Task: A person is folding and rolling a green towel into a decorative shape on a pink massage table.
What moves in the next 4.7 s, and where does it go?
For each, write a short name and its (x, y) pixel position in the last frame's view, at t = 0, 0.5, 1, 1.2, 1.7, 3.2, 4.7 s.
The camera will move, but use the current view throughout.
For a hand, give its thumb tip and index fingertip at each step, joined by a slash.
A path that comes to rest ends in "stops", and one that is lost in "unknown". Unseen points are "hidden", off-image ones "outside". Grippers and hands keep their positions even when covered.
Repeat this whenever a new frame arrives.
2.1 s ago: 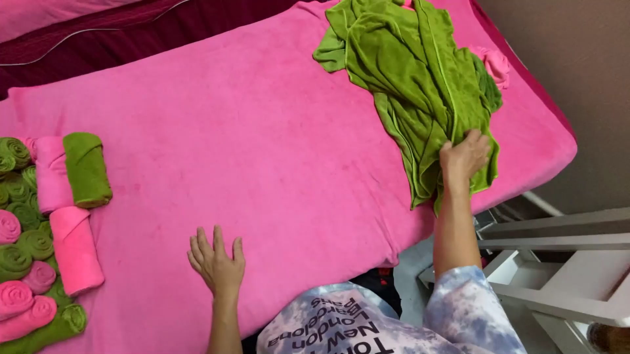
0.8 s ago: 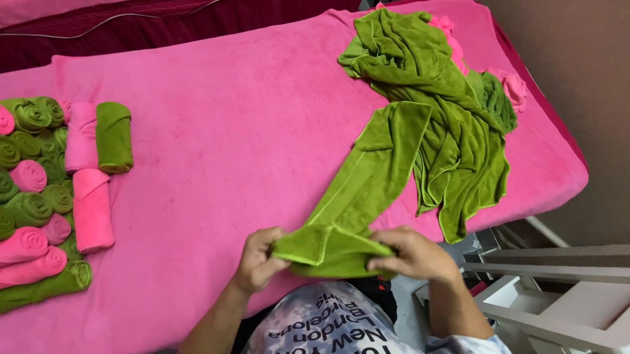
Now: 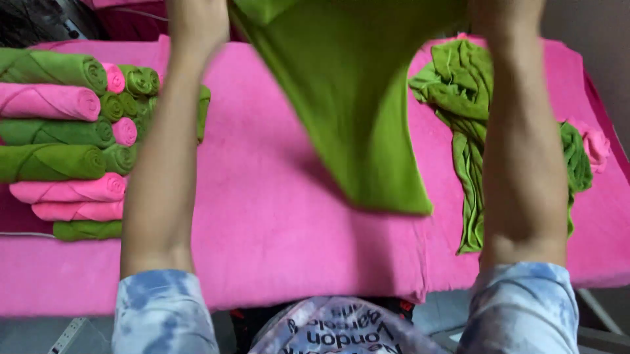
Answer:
green towel: (349, 84) (304, 47) (299, 115) (299, 121) (303, 140) stops
left hand: (238, 81)/(243, 99) (226, 74)/(241, 64) (270, 202)/(281, 198) (267, 220)/(275, 217) (264, 274)/(276, 262) (289, 268)/(282, 268) (296, 134)/(272, 120)
right hand: (432, 85)/(422, 91) (419, 55)/(404, 62) (374, 179)/(366, 178) (375, 194)/(368, 196) (382, 252)/(375, 241) (331, 252)/(338, 251) (294, 123)/(315, 100)

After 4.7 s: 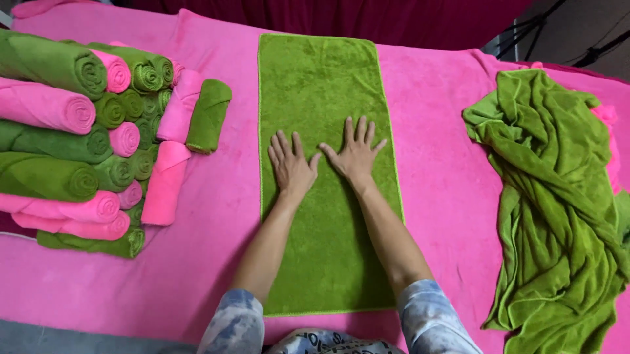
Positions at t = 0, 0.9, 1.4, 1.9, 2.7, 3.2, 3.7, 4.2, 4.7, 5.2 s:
green towel: (326, 162) (326, 162) (328, 165) (326, 170) (317, 145) (320, 149) (325, 148) (325, 148) (325, 151) (322, 153)
left hand: (320, 156)/(294, 134) (308, 317)/(311, 303) (303, 317)/(305, 313) (269, 318)/(272, 317) (264, 304)/(265, 304) (269, 301)/(263, 301) (288, 193)/(278, 172) (295, 189)/(287, 165) (314, 199)/(293, 168) (322, 203)/(294, 166)
right hand: (320, 145)/(349, 119) (388, 315)/(394, 288) (405, 309)/(399, 306) (407, 309)/(405, 304) (263, 158)/(261, 158) (270, 154)/(269, 151) (373, 160)/(375, 151) (379, 155)/(381, 151) (395, 153)/(390, 144) (367, 173)/(390, 154)

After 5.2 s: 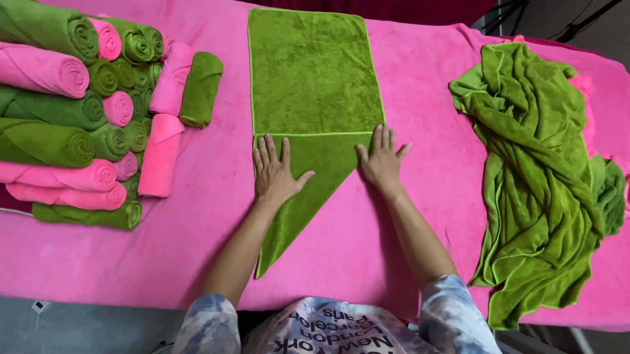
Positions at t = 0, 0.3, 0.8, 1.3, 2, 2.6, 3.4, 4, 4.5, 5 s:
green towel: (313, 128) (313, 128) (313, 128) (313, 128) (313, 128) (311, 127) (316, 128) (310, 157) (306, 181) (300, 180)
left hand: (314, 174)/(285, 139) (298, 156)/(285, 138) (292, 260)/(279, 231) (290, 292)/(268, 261) (288, 293)/(266, 261) (268, 255)/(251, 253) (272, 258)/(267, 256) (209, 280)/(209, 274) (188, 253)/(174, 250) (357, 243)/(357, 241)
right hand: (356, 144)/(378, 126) (308, 154)/(302, 136) (277, 183)/(284, 144) (273, 263)/(259, 225) (341, 171)/(350, 144) (379, 128)/(382, 142) (384, 126)/(389, 126) (385, 174)/(388, 183) (385, 216)/(385, 225) (391, 102)/(401, 104)

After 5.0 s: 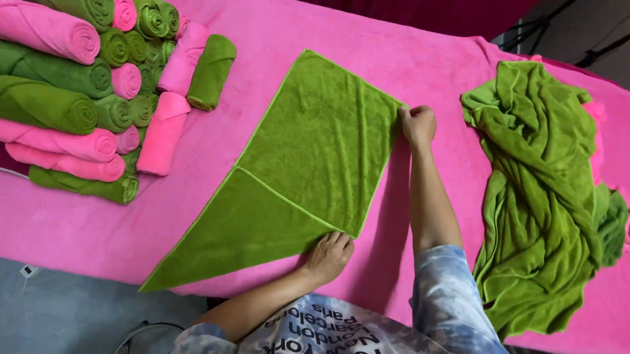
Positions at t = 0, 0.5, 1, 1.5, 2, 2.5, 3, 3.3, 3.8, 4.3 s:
left hand: (350, 247)/(350, 245) (351, 237)/(349, 239) (341, 240)/(343, 240) (285, 209)/(252, 173) (288, 209)/(249, 173) (282, 201)/(249, 170) (217, 258)/(186, 236) (207, 261)/(164, 247) (352, 246)/(351, 244) (350, 243)/(354, 238)
right hand: (400, 109)/(410, 112) (407, 101)/(412, 100) (414, 106)/(419, 104) (291, 102)/(301, 81) (295, 121)/(308, 92) (314, 167)/(317, 143) (304, 252)/(310, 215) (335, 230)/(337, 203) (415, 116)/(422, 117) (417, 110)/(421, 104)

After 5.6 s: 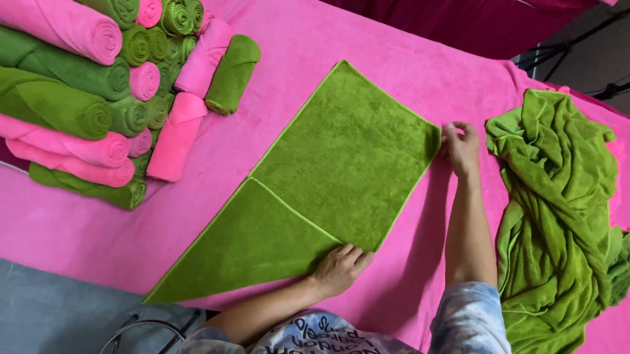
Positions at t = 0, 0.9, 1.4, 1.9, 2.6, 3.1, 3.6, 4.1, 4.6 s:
green towel: (320, 195) (323, 192) (298, 182) (292, 180) stops
left hand: (356, 259)/(370, 253) (354, 256)/(360, 250) (274, 202)/(270, 208) (251, 183)/(249, 184) (271, 245)/(255, 233) (267, 208)/(262, 205) (315, 210)/(277, 165) stops
right hand: (445, 124)/(450, 123) (447, 136)/(438, 134) (386, 69)/(381, 64) (343, 64)/(345, 62) (385, 89)/(384, 80) (371, 83)/(369, 78) (326, 76)/(335, 58) (349, 101)/(364, 78) (328, 82)/(342, 60)

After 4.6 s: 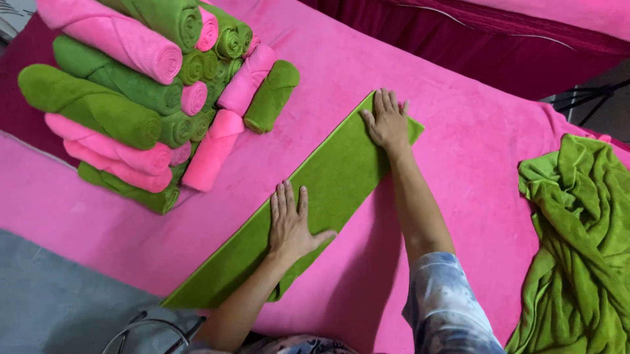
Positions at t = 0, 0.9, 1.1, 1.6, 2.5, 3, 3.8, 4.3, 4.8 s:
green towel: (315, 204) (315, 204) (310, 202) (310, 204) (307, 212) (307, 212) (306, 204) (332, 256) outside
left hand: (335, 235)/(302, 188) (289, 236)/(280, 234) (300, 282)/(288, 274) (293, 295)/(290, 279) (297, 260)/(298, 245) (298, 286)/(313, 271) (270, 286)/(297, 271) (270, 313)/(290, 312) (261, 345)/(273, 344)
right hand: (360, 111)/(376, 91) (307, 248)/(291, 239) (288, 238)/(277, 226) (284, 244)/(273, 225) outside/(271, 316) (403, 172)/(400, 177) (415, 142)/(406, 125) (466, 216)/(464, 203) outside

